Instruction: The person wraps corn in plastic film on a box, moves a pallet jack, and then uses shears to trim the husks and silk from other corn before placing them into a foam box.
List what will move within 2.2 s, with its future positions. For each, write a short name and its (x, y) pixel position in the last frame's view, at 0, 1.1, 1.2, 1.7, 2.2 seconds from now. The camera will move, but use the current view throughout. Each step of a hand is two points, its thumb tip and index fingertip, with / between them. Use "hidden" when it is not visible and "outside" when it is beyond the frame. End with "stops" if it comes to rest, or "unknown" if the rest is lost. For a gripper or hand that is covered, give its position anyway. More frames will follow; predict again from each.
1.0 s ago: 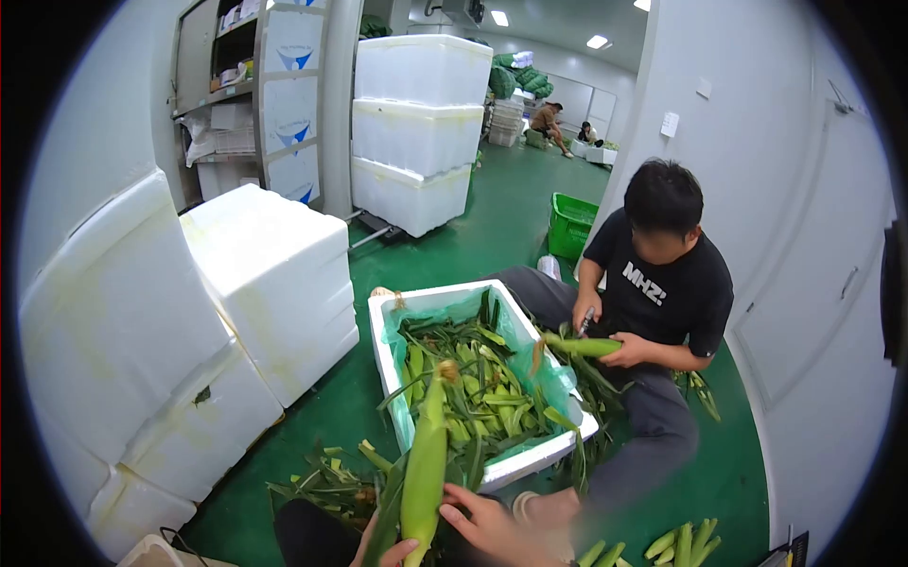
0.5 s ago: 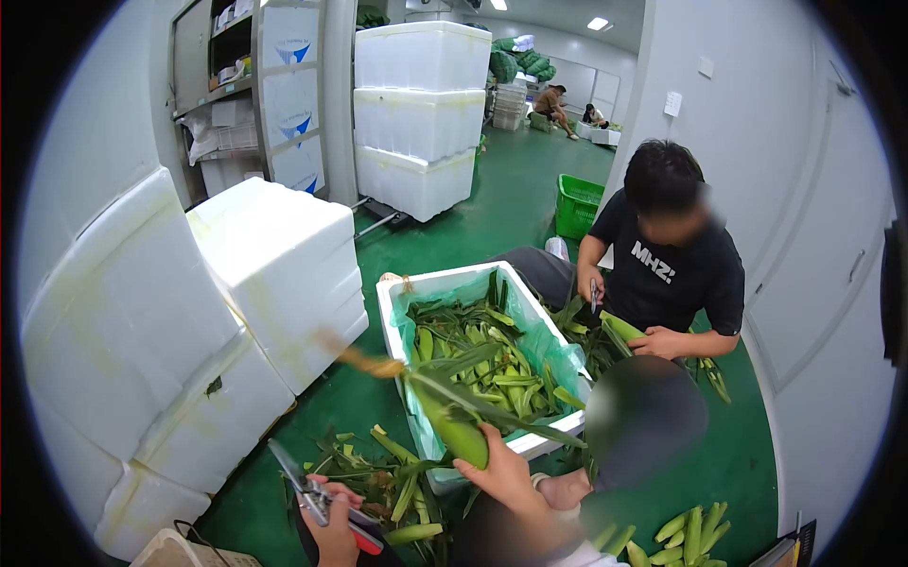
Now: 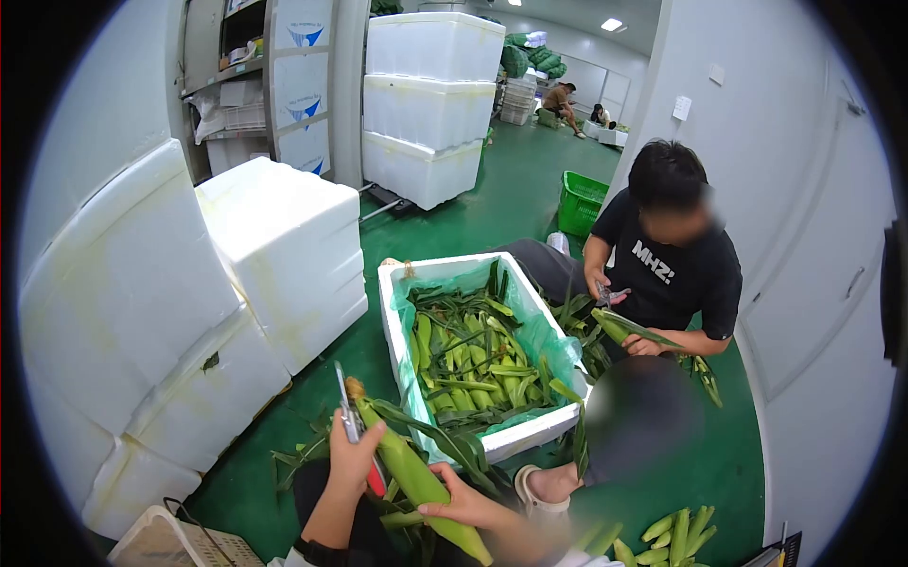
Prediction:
red-handled shears: (355, 430) (358, 513) (359, 516) (380, 527) (390, 495)
left hand: (378, 421)/(363, 408) (372, 525)/(376, 481) (375, 526)/(380, 488) (394, 542)/(393, 503) (409, 506)/(392, 453)
right hand: (418, 510)/(422, 478) (445, 508)/(439, 468) (445, 510)/(437, 471) (435, 470)/(424, 458) (427, 467)/(423, 436)

